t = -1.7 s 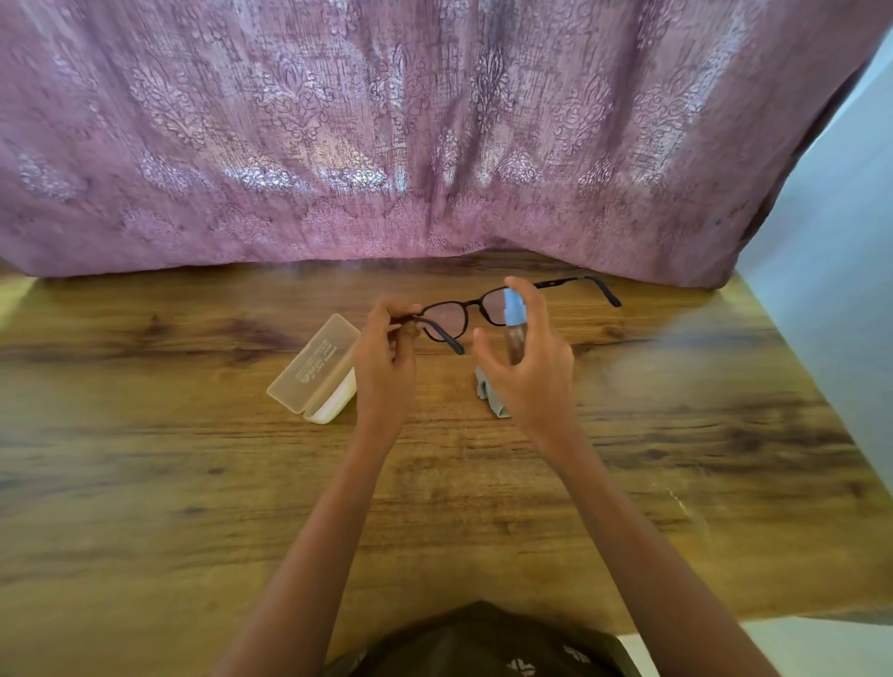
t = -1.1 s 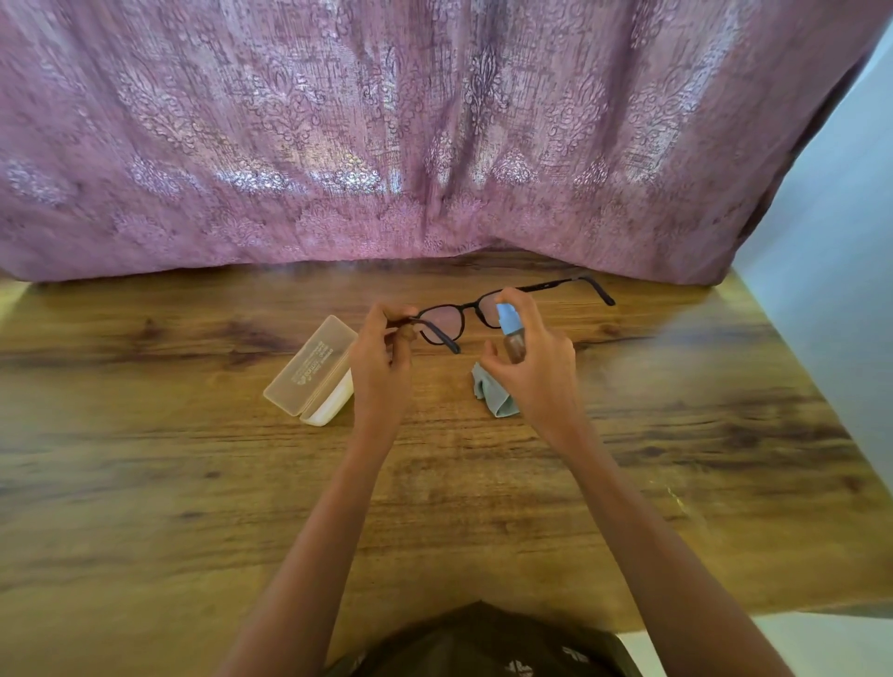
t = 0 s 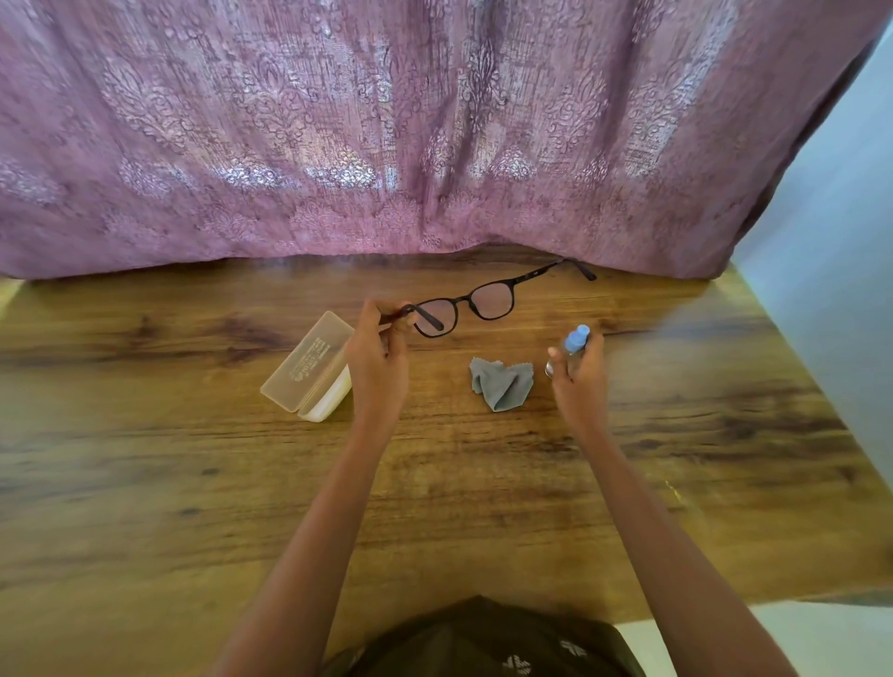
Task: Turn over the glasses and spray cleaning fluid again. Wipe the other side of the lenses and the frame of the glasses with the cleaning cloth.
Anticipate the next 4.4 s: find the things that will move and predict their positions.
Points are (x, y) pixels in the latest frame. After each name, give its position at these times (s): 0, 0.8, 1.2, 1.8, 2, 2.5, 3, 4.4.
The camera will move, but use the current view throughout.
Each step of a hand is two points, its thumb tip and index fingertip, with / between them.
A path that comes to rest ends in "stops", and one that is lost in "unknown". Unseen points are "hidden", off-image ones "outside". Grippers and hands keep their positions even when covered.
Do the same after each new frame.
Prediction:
grey cleaning cloth: (501, 384) (495, 374) (460, 356) (450, 378) (450, 373) (445, 369) (447, 365) (453, 364)
right hand: (553, 349)/(567, 342) (496, 368)/(506, 373) (464, 325)/(471, 311) (459, 344)/(450, 318) (456, 337)/(451, 314) (452, 333)/(448, 307) (454, 321)/(453, 299) (455, 320)/(450, 296)

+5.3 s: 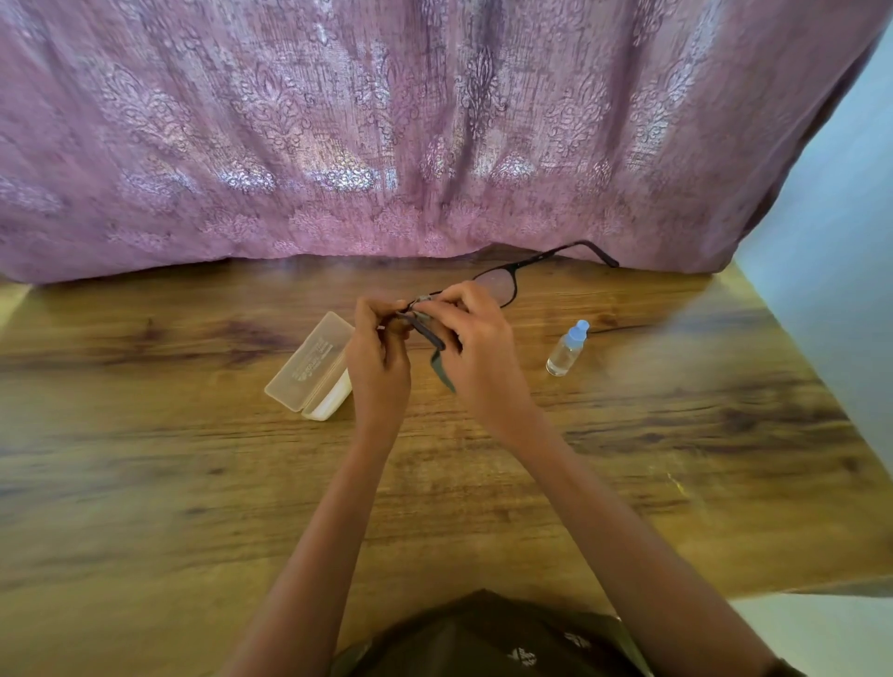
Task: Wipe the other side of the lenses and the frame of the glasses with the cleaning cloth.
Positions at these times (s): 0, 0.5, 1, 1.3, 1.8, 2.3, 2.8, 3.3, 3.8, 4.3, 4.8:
black-framed eyeglasses: (460, 289) (446, 290) (455, 288) (461, 288) (462, 288) (462, 301) (464, 304) (460, 303) (455, 304) (457, 312) (442, 325)
grey cleaning cloth: (441, 356) (439, 366) (444, 363) (447, 359) (448, 356) (462, 377) (446, 375) (456, 368) (465, 363) (490, 333) (475, 342)
left hand: (392, 318)/(401, 309) (380, 316)/(389, 303) (391, 313)/(400, 301) (393, 317)/(402, 305) (398, 320)/(407, 310) (395, 323)/(406, 310) (400, 326)/(413, 314) (402, 326)/(413, 316) (394, 329)/(404, 319) (407, 344)/(413, 331) (449, 320)/(452, 329)
right hand: (440, 320)/(426, 297) (442, 333)/(438, 309) (444, 325)/(443, 303) (446, 319)/(443, 295) (447, 316)/(443, 290) (449, 339)/(443, 320) (437, 337)/(431, 316) (455, 329)/(450, 306) (472, 323)/(472, 311) (493, 301)/(492, 294) (475, 309)/(474, 300)

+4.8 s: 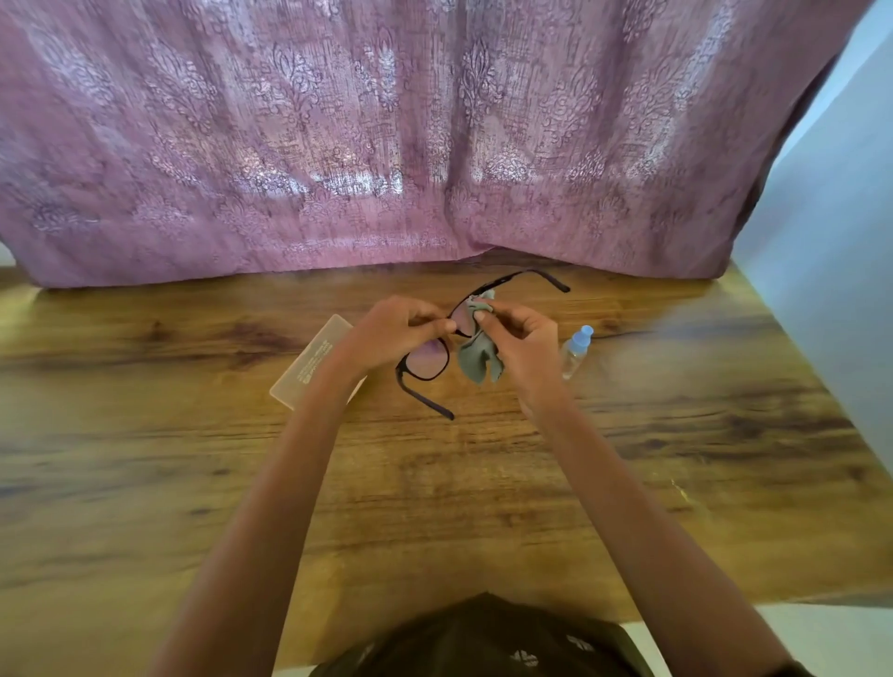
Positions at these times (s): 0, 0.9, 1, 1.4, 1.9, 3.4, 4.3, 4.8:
grey cleaning cloth: (479, 346) (478, 371) (481, 374) (483, 371) (483, 360) (480, 369) (487, 351) (487, 364)
right hand: (479, 313)/(478, 305) (478, 336)/(465, 319) (476, 336)/(465, 317) (480, 332)/(469, 314) (480, 318)/(473, 301) (480, 329)/(465, 316) (489, 318)/(480, 299) (489, 328)/(476, 319)

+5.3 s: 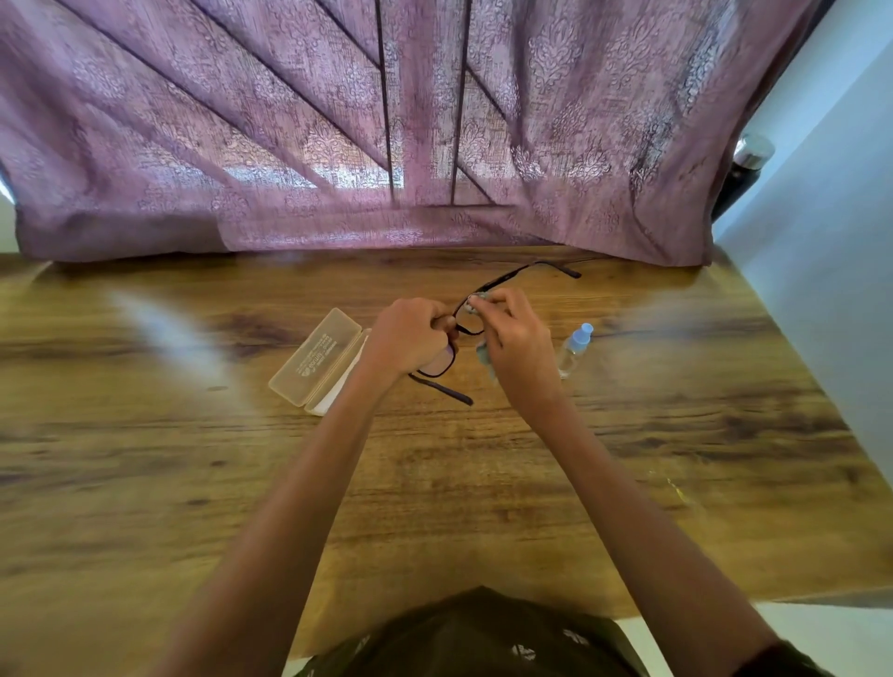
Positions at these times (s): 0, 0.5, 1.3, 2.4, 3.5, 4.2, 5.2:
black-framed eyeglasses: (453, 327) (455, 326) (445, 326) (442, 332) (446, 305) (424, 324) (402, 312)
grey cleaning cloth: (484, 353) (483, 349) (488, 360) (491, 360) (473, 325) (456, 335) (488, 312)
left hand: (444, 317)/(453, 337) (446, 317)/(454, 339) (435, 317)/(447, 341) (433, 323)/(439, 342) (440, 310)/(444, 297) (437, 295)/(442, 291) (408, 288)/(410, 278)
right hand: (488, 318)/(477, 301) (487, 317)/(474, 300) (491, 320)/(479, 308) (487, 327)/(478, 317) (475, 290)/(463, 288) (456, 306)/(447, 280) (513, 287)/(495, 274)

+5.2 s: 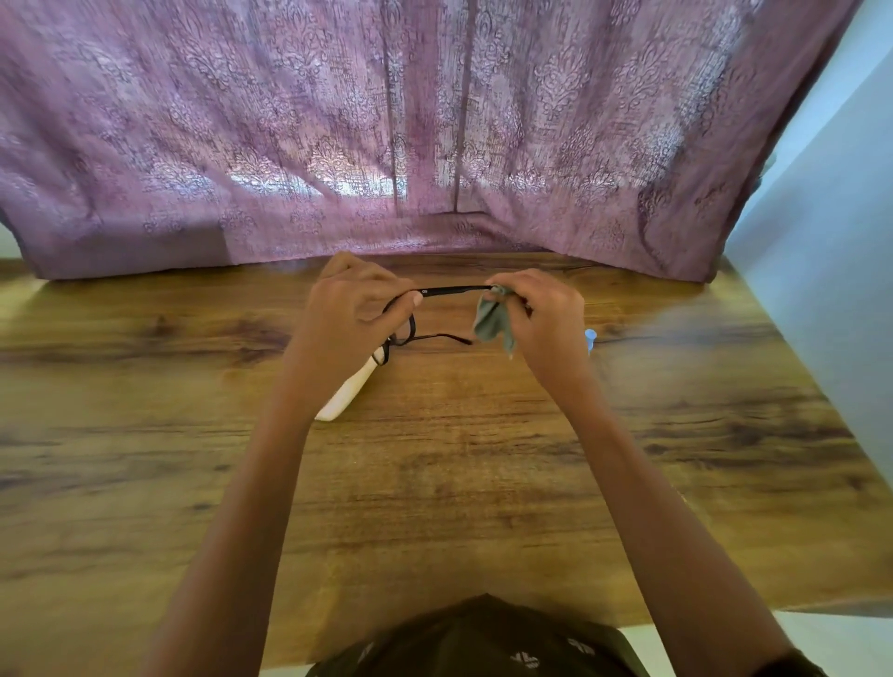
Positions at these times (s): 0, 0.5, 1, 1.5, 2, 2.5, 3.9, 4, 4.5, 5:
black-framed eyeglasses: (407, 318) (399, 303) (405, 317) (441, 292) (456, 278) (444, 284) (413, 251) (418, 247) (441, 232) (443, 256)
grey cleaning cloth: (493, 318) (510, 315) (441, 337) (473, 312) (478, 306) (436, 332) (427, 390) (429, 396) (488, 389) (491, 396)
left hand: (414, 294)/(415, 284) (400, 259)/(400, 261) (425, 247)/(425, 257) (404, 308)/(413, 309) (420, 318)/(431, 320) (442, 287)/(450, 295) (413, 219)/(421, 239) (408, 217)/(416, 232) (403, 248)/(412, 253) (397, 275)/(397, 268)
right hand: (517, 294)/(499, 281) (524, 293)/(527, 277) (438, 315)/(438, 307) (481, 284)/(475, 285) (493, 279)/(490, 283) (452, 302)/(445, 299) (415, 368)/(425, 357) (417, 372)/(426, 360) (473, 359)/(480, 355) (492, 376)/(496, 374)

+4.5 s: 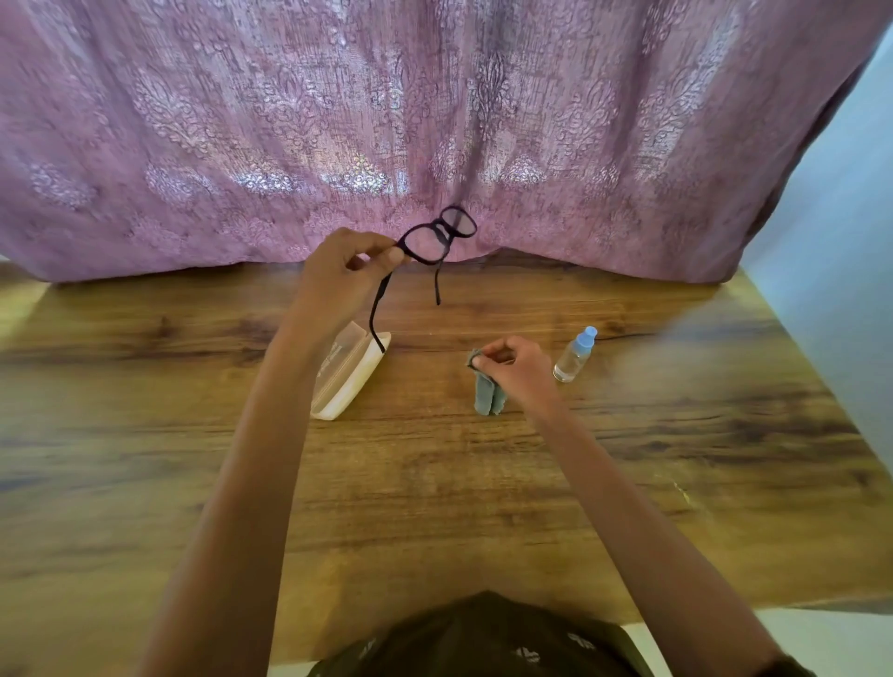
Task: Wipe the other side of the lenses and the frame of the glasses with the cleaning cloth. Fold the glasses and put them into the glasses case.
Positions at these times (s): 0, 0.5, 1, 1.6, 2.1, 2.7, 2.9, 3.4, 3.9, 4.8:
black-framed eyeglasses: (440, 230) (442, 254) (461, 282) (466, 338) (451, 346) (437, 346) (432, 350) stops
left hand: (402, 247)/(411, 252) (396, 274)/(396, 267) (400, 298)/(406, 282) (402, 338)/(417, 322) (401, 329)/(389, 314) (386, 331)/(381, 315) (380, 332)/(377, 316) (373, 344)/(390, 328) (371, 352)/(392, 337) (308, 358)/(280, 344)
right hand: (474, 357)/(481, 353) (493, 374)/(497, 372) (515, 296)/(498, 311) (516, 304)/(519, 300) (503, 313)/(509, 309) (477, 334)/(476, 329) (469, 340)/(468, 335) (474, 337)/(468, 331) stops

